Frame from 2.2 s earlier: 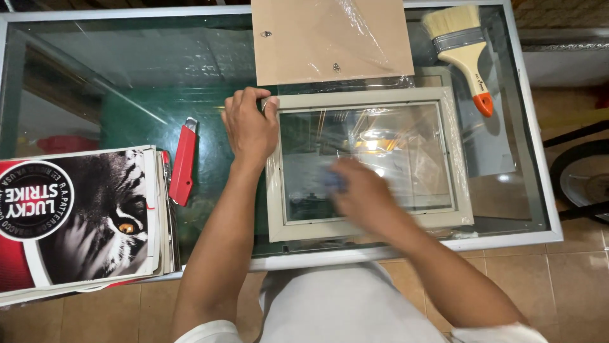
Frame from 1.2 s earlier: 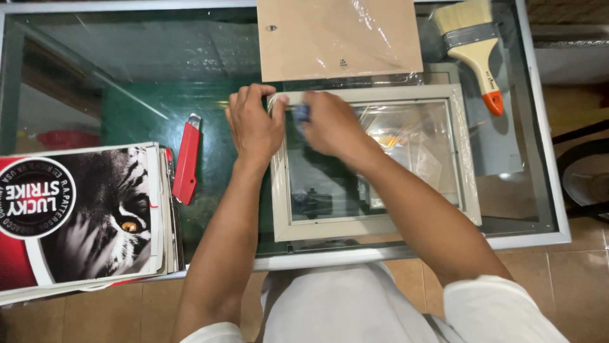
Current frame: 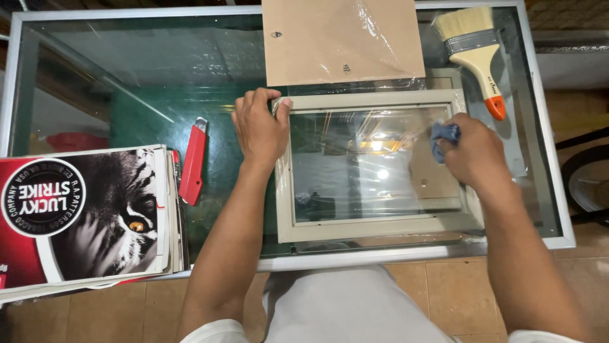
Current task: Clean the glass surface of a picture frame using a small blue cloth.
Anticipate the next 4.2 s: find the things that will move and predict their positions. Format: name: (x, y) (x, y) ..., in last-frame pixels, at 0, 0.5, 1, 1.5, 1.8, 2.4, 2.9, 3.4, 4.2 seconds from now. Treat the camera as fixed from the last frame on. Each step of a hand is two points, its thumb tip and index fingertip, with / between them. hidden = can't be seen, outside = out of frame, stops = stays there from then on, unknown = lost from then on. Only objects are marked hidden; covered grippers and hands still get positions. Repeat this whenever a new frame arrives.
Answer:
small blue cloth: (443, 137) (329, 157) (339, 160) (447, 176) (327, 184) (417, 174) (409, 144) (296, 129) (433, 142)
right hand: (441, 147)/(444, 131) (337, 168)/(329, 151) (347, 177)/(342, 155) (442, 186)/(443, 171) (334, 198)/(326, 170) (419, 196)/(417, 168) (416, 157)/(412, 133) (304, 144)/(298, 126) (447, 155)/(422, 132)

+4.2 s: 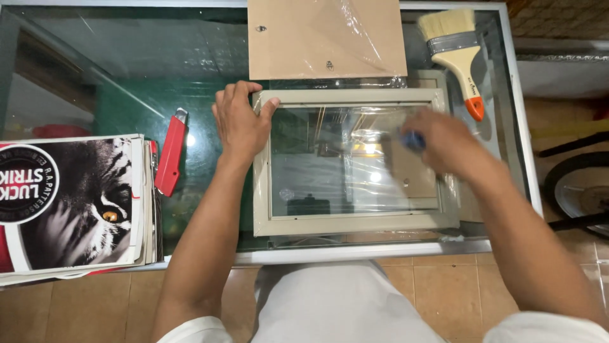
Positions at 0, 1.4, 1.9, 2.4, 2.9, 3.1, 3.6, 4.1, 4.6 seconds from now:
small blue cloth: (414, 141) (373, 142) (348, 150) (350, 150) (346, 152) (293, 131) (395, 123) (358, 128) (395, 122)
left hand: (276, 103)/(259, 92) (361, 179)/(356, 143) (342, 173)/(354, 143) (343, 177)/(361, 148) (348, 166)/(350, 135) (287, 143)/(290, 110) (384, 137)/(389, 124) (346, 141)/(359, 119) (388, 128)/(391, 116)
right hand: (428, 154)/(403, 131) (364, 146)/(387, 131) (353, 162)/(366, 161) (357, 164)/(360, 139) (360, 158)/(361, 132) (415, 125)/(417, 105) (441, 108)/(435, 99) stops

